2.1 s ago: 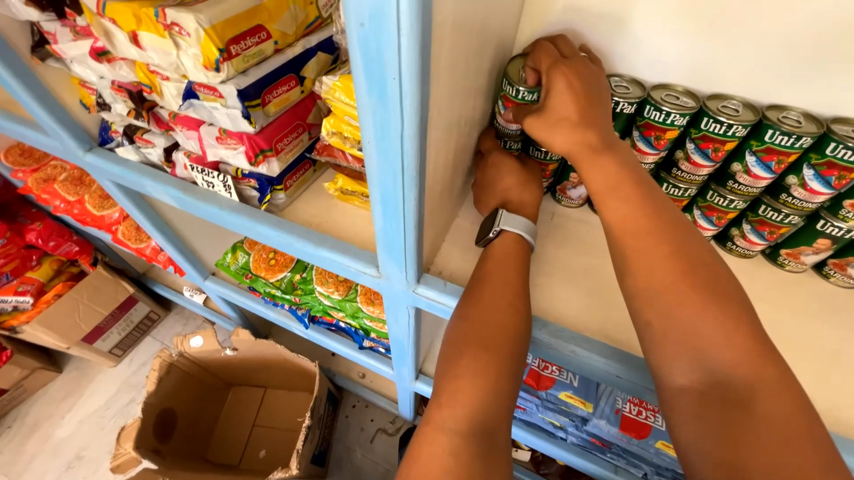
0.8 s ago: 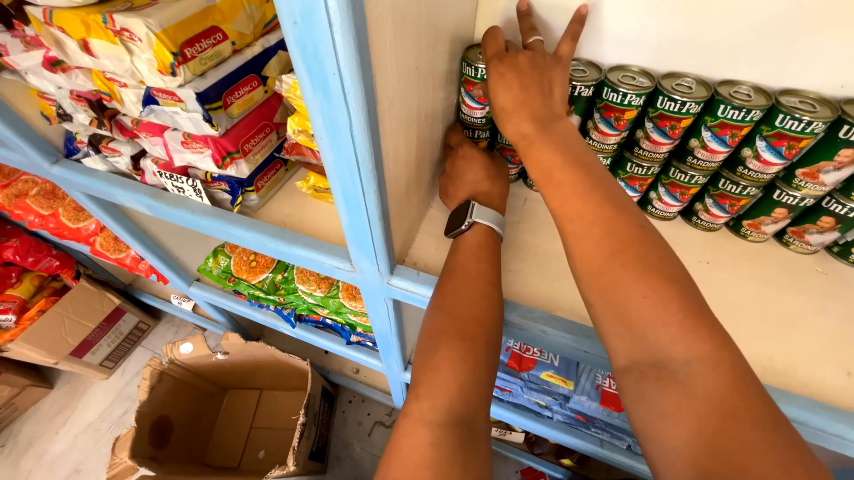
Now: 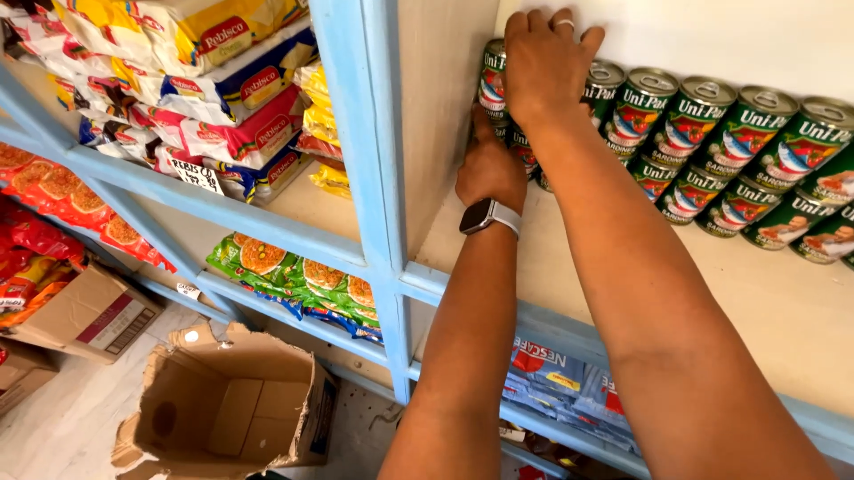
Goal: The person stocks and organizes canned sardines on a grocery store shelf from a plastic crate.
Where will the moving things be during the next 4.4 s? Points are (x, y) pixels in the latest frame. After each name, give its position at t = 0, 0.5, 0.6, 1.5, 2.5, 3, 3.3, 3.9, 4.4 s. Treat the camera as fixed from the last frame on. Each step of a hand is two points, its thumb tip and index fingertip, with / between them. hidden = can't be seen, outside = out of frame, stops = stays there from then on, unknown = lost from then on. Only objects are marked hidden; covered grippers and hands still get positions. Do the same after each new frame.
left hand: (500, 154)/(466, 103) (509, 157)/(457, 102) (509, 158)/(458, 106) (527, 149)/(449, 106) (500, 134)/(443, 88) (468, 92)/(416, 53) (459, 344)/(440, 338) outside outside
right hand: (527, 64)/(525, 30) (502, 84)/(504, 38) (507, 84)/(505, 46) (499, 81)/(501, 50) (648, 305)/(634, 246) unknown

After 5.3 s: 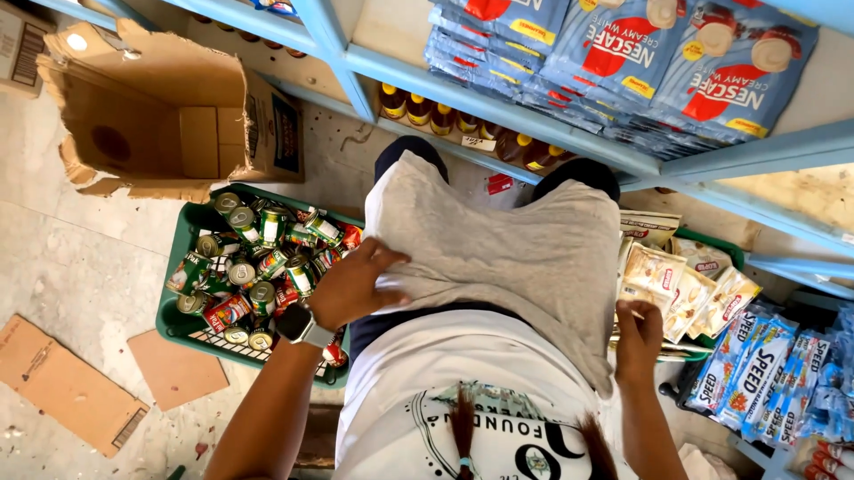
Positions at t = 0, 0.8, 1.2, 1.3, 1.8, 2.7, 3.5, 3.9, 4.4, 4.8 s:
green Uni-Pak sardine can: hidden hidden hidden hidden hidden (642, 162) outside outside outside hidden
light grey cloth: (500, 260) (489, 278) (499, 252) stops
left hand: (404, 290)/(403, 254) (324, 300)/(342, 265) (303, 274)/(300, 251) (300, 272)/(295, 250) (307, 269)/(292, 263) (626, 226)/(653, 56) outside outside outside unknown
right hand: (621, 307)/(625, 311) (615, 394)/(610, 383) (600, 330)/(608, 312) (595, 332)/(604, 312) (586, 315)/(596, 291) (622, 211)/(700, 61) outside outside outside outside

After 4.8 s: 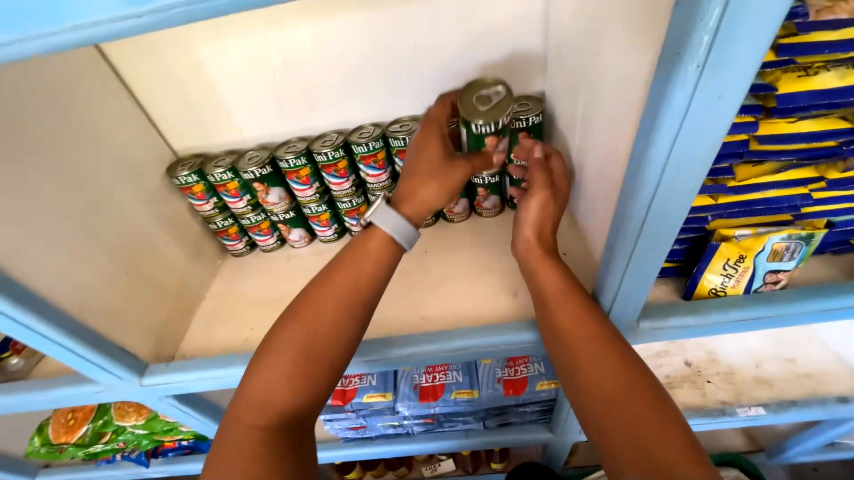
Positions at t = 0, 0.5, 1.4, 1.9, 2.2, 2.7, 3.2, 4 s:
green Uni-Pak sardine can: (486, 123) (520, 52) (520, 49) (521, 53) (509, 54) (509, 189) (523, 182) (548, 175)
left hand: (499, 157)/(475, 95) (530, 84)/(496, 24) (520, 81)/(497, 3) (534, 76)/(502, 24) (535, 85)/(480, 32) (496, 213)/(495, 194) (440, 186)/(449, 168) (521, 181)/(516, 151)
right hand: (532, 148)/(521, 140) (499, 148)/(526, 116) (485, 176)/(524, 159) (506, 185)/(529, 162) (507, 185)/(522, 160) (456, 185)/(451, 176) (447, 185)/(449, 167) (498, 167)/(505, 149)

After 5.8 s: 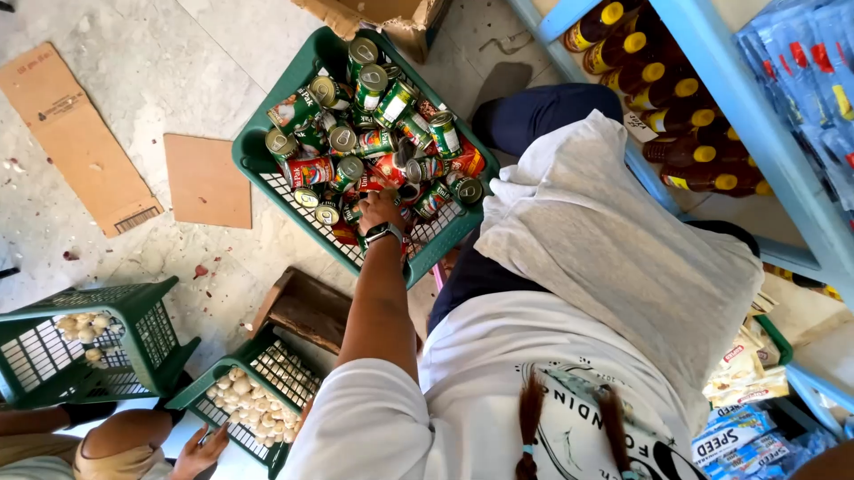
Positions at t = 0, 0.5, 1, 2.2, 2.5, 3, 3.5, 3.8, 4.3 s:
green Uni-Pak sardine can: hidden hidden (627, 79) outside hidden hidden outside outside outside
left hand: (395, 213)/(386, 191) (404, 208)/(389, 188) (608, 119)/(598, 38) unknown

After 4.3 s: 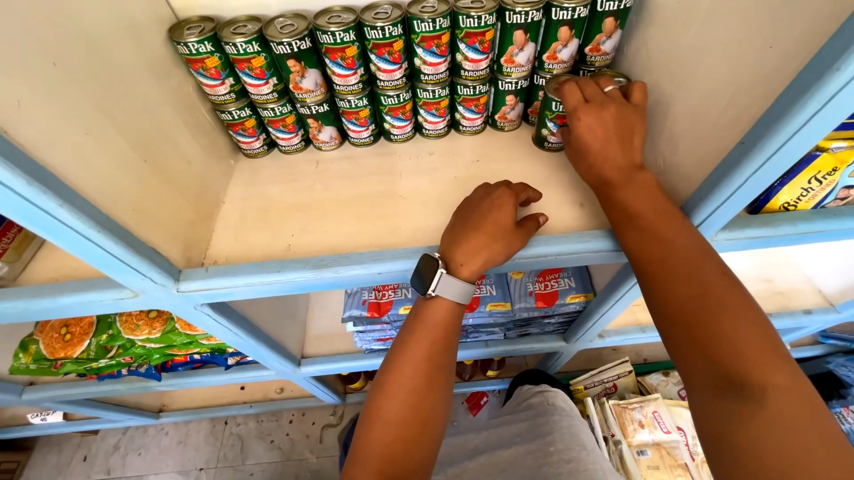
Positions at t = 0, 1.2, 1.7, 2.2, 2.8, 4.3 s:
green Uni-Pak sardine can: (554, 113) hidden hidden hidden hidden (567, 88)
left hand: (542, 219)/(536, 199) outside/(345, 474) outside outside outside (546, 207)/(532, 143)

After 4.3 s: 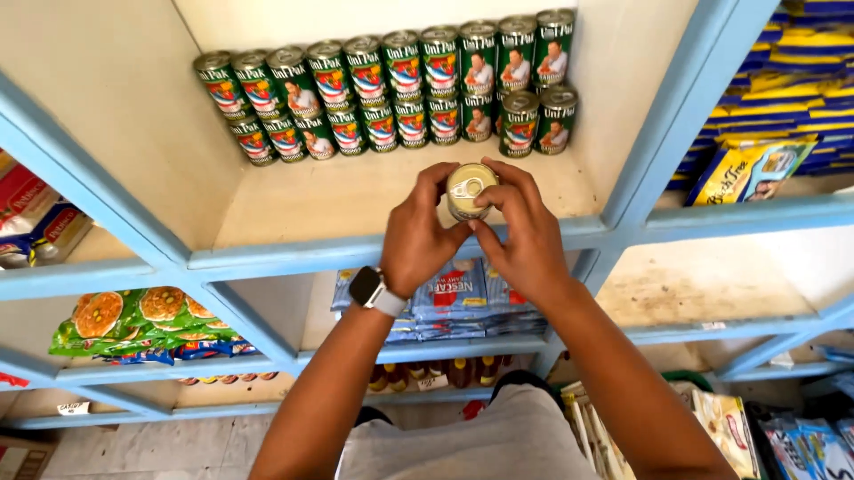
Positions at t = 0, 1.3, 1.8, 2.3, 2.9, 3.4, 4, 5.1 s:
green Uni-Pak sardine can: (519, 124) (519, 124) (519, 124) (519, 124) (507, 126) (506, 129) (507, 124) (488, 117)
green Uni-Pak sardine can: (470, 192) (451, 135) (451, 131) stops
left hand: (472, 223)/(451, 168) (462, 220)/(447, 218) (467, 222)/(452, 219) (466, 222)/(452, 219) (463, 222)/(450, 218) (464, 223)/(452, 217) (465, 222)/(453, 214) (430, 312)/(429, 281)
right hand: (473, 222)/(484, 199) (478, 141)/(465, 120) (477, 134)/(458, 111) (503, 118)/(489, 91) (475, 138)/(469, 123) (477, 136)/(469, 121) (480, 132)/(471, 118) (522, 318)/(514, 314)

